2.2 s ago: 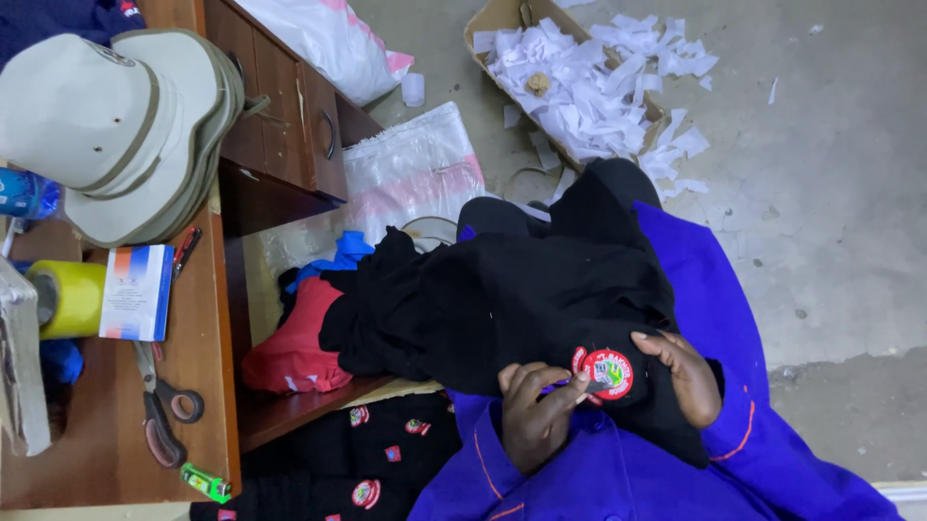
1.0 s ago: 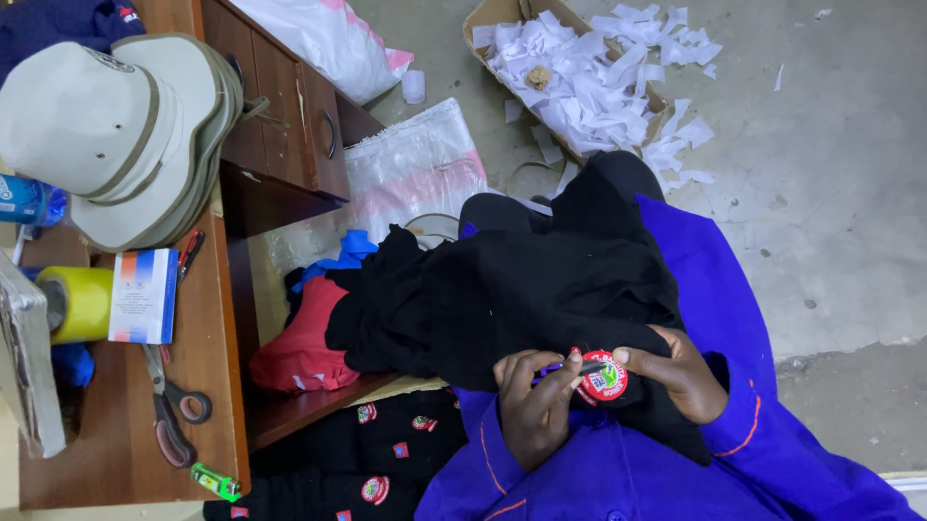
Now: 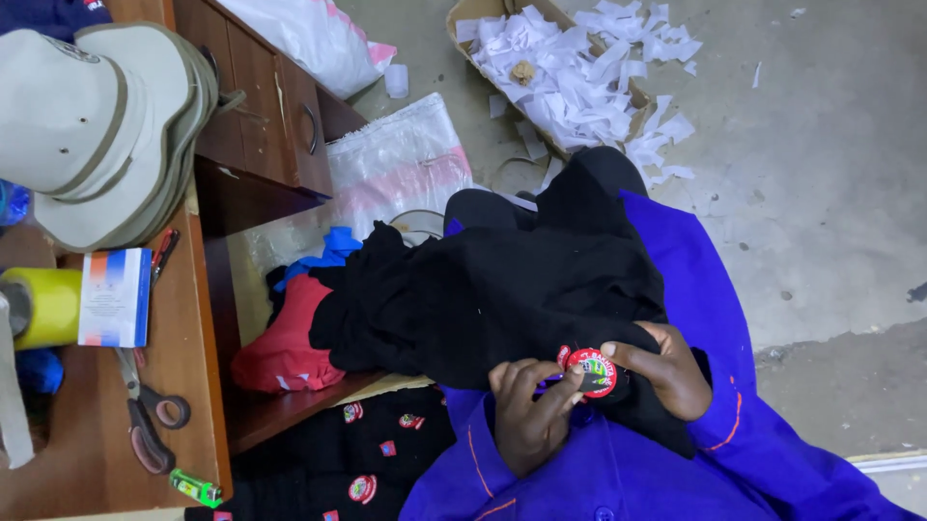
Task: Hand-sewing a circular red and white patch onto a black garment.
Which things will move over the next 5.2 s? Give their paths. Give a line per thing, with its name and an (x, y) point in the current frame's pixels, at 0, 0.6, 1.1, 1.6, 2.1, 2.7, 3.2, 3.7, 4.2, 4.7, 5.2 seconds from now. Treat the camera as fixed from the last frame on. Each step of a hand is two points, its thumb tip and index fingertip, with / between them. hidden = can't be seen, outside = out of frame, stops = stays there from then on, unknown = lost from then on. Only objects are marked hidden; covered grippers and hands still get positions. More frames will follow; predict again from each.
black sweater with round red patch: (562, 314) (568, 317) (573, 317) (569, 316) (570, 319) (538, 325) (521, 324) (517, 309) (521, 319) (527, 338) (483, 359)
black sweater with round red patch: (381, 305) (381, 305) (381, 305) (381, 305) (381, 305) (381, 305) (381, 305) (381, 305) (381, 305) (381, 305) (411, 306)
small purple thread snips: (574, 381) (577, 383) (579, 381) (578, 382) (575, 381) (555, 379) hidden hidden hidden hidden hidden
left hand: (586, 394)/(582, 374) (587, 393)/(588, 377) (587, 393)/(592, 370) (586, 387)/(591, 376) (587, 388)/(588, 373) (578, 402)/(580, 369) (482, 298)/(467, 264) (579, 378)/(601, 350) (475, 315)/(466, 276) (481, 325)/(487, 305) (417, 344)/(409, 338)
right hand: (614, 354)/(610, 359) (618, 355)/(618, 361) (618, 352)/(619, 359) (619, 353)/(616, 360) (616, 355)/(621, 366) (623, 344)/(619, 351) (652, 340)/(624, 304) (662, 331)/(641, 304) (696, 338)/(671, 309) (675, 338)/(646, 282) (595, 337)/(578, 314)

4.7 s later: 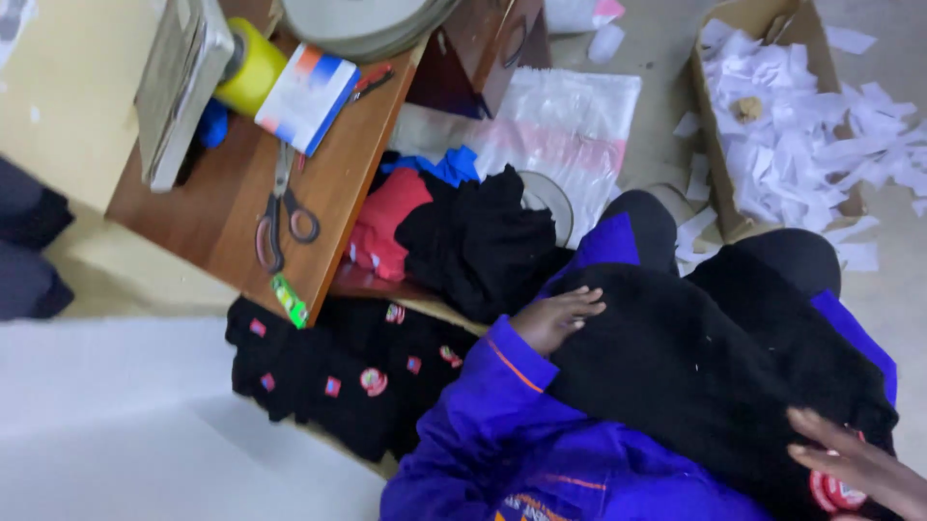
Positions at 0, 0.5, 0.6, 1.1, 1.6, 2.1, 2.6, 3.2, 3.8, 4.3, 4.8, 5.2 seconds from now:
black sweater with round red patch: (702, 379) (683, 377) (697, 383) (755, 391) outside outside hidden hidden hidden hidden hidden hidden
black sweater with round red patch: (485, 253) (495, 261) (504, 260) (506, 268) (776, 366) (770, 384) (762, 383) (764, 393) (753, 397) (777, 404) (767, 403) (777, 409)
small purple thread snips: hidden hidden hidden (429, 268) (603, 321) (607, 319) (683, 479) (664, 423) (665, 417) (713, 436) (705, 437) (709, 426)
left hand: (578, 323)/(594, 309) (478, 296)/(473, 286) (475, 286)/(476, 275) (482, 280)/(487, 267) (642, 330)/(645, 310) (634, 335)/(626, 338) (694, 499)/(681, 486) (692, 420)/(745, 396) (682, 440)/(687, 395) (707, 453)/(728, 425) (690, 446)/(709, 434) (703, 440)/(715, 419)
right hand: (781, 458)/(790, 392) (723, 411)/(714, 379) (721, 421)/(707, 389) (695, 424)/(679, 378) (776, 398)/(808, 350) (903, 509)/(853, 514) (768, 455)/(747, 397) (721, 495)/(694, 420) (763, 472)/(737, 413) (773, 469)/(748, 424) (770, 469)/(748, 429) (758, 472)/(742, 431)

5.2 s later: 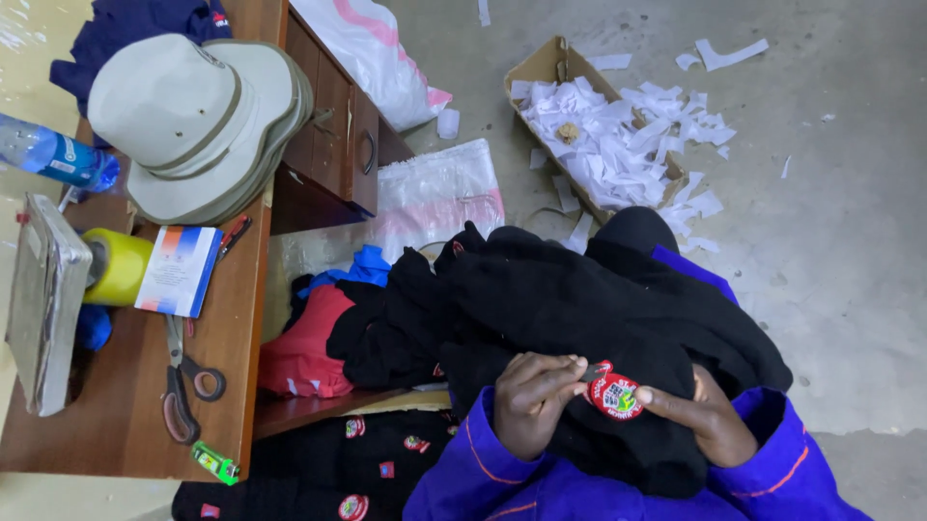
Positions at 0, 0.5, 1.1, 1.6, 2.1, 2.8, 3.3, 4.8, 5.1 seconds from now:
small purple thread snips: (584, 378) (590, 381) (582, 380) (582, 386) (588, 381) (582, 381) (585, 385) (597, 392) (596, 393)
left hand: (587, 392)/(583, 370) (586, 389)/(588, 374) (580, 393)/(579, 371) (583, 392)/(586, 368) (589, 394)/(591, 371) (582, 392)/(583, 369) (581, 393)/(584, 380) (597, 408)/(593, 380) (597, 407)/(594, 381)
right hand: (643, 396)/(624, 369) (646, 398)/(625, 367) (666, 391)/(652, 362) (667, 392)/(649, 363) (668, 389)/(651, 367) (656, 407)/(646, 381) (656, 409)/(645, 384) (661, 377)/(633, 370) (660, 377)/(633, 368)

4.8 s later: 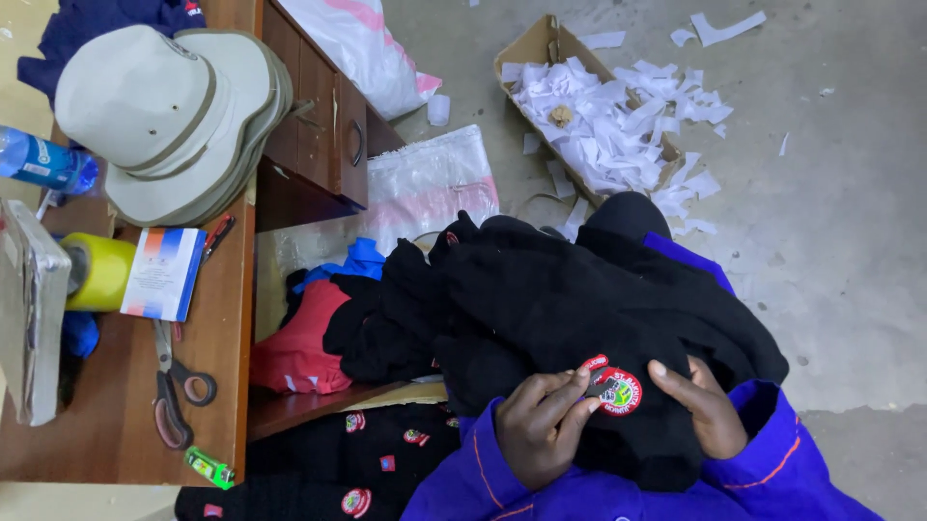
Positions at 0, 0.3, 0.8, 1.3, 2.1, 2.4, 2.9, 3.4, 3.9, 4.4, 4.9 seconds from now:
small purple thread snips: (592, 386) (592, 388) (594, 387) (589, 384) (581, 380) (577, 371) (582, 376) (585, 371) (586, 370) (580, 373) (577, 381)
left hand: (593, 402)/(588, 375) (593, 402)/(589, 376) (593, 398)/(595, 379) (589, 393)/(582, 369) (581, 390)/(583, 364) (582, 384)/(588, 359) (575, 380)/(583, 372) (589, 379)/(591, 360) (587, 382)/(590, 362) (585, 385)/(584, 360) (579, 398)/(581, 373)
right hand: (659, 367)/(631, 361) (658, 368)/(630, 359) (650, 366)/(623, 362) (652, 370)/(634, 365) (658, 365)/(631, 355) (659, 363)/(636, 355) (656, 364)/(632, 356) (641, 381)/(627, 367) (642, 382)/(627, 371) (644, 377)/(638, 375) (661, 359)/(636, 360)

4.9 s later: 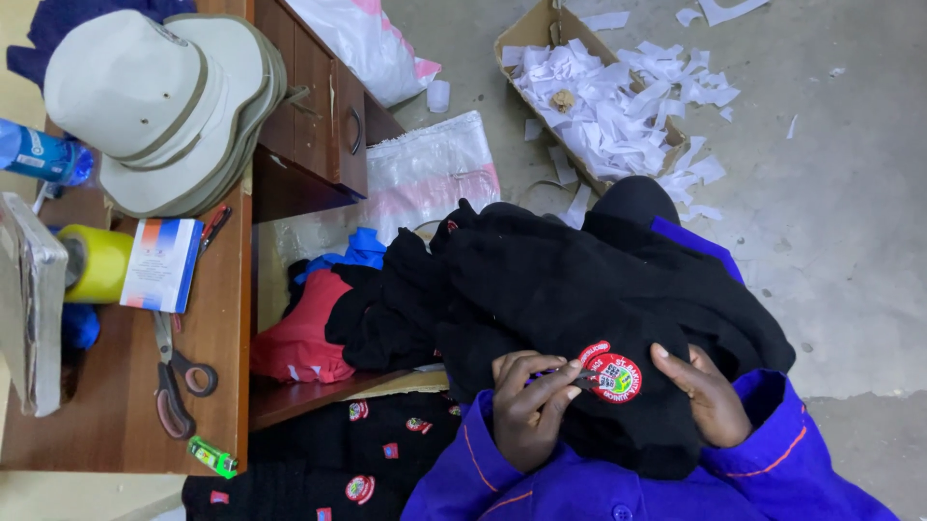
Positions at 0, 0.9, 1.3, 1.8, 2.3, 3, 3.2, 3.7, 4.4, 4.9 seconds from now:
right hand: (660, 350)/(635, 352) (658, 353)/(640, 350) (663, 350)/(645, 346) (660, 351)/(641, 348) (655, 352)/(635, 349) (654, 355)/(633, 352) (655, 355)/(635, 348) (655, 355)/(632, 352) (652, 369)/(638, 349) (654, 357)/(633, 354)

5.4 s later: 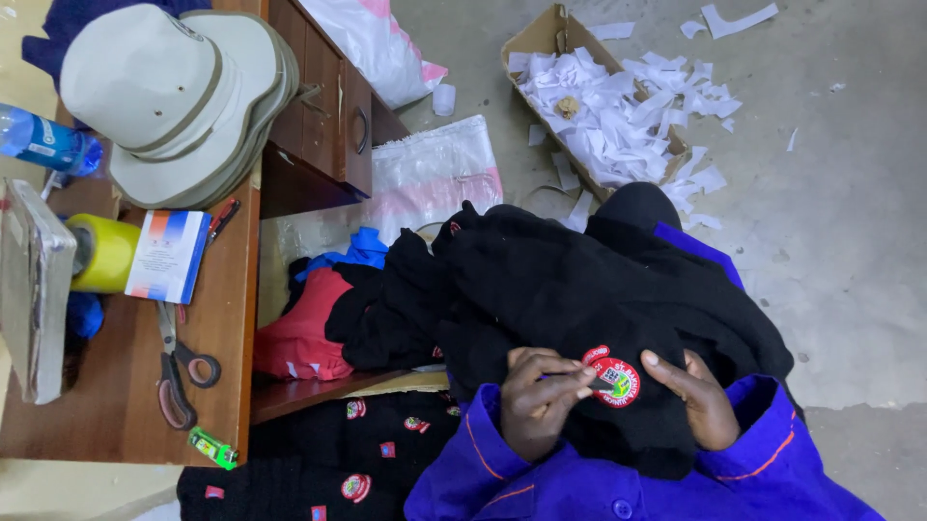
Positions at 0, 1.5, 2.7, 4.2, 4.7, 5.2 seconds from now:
right hand: (652, 358)/(633, 353) (646, 362)/(644, 374) (646, 360)/(637, 363) stops

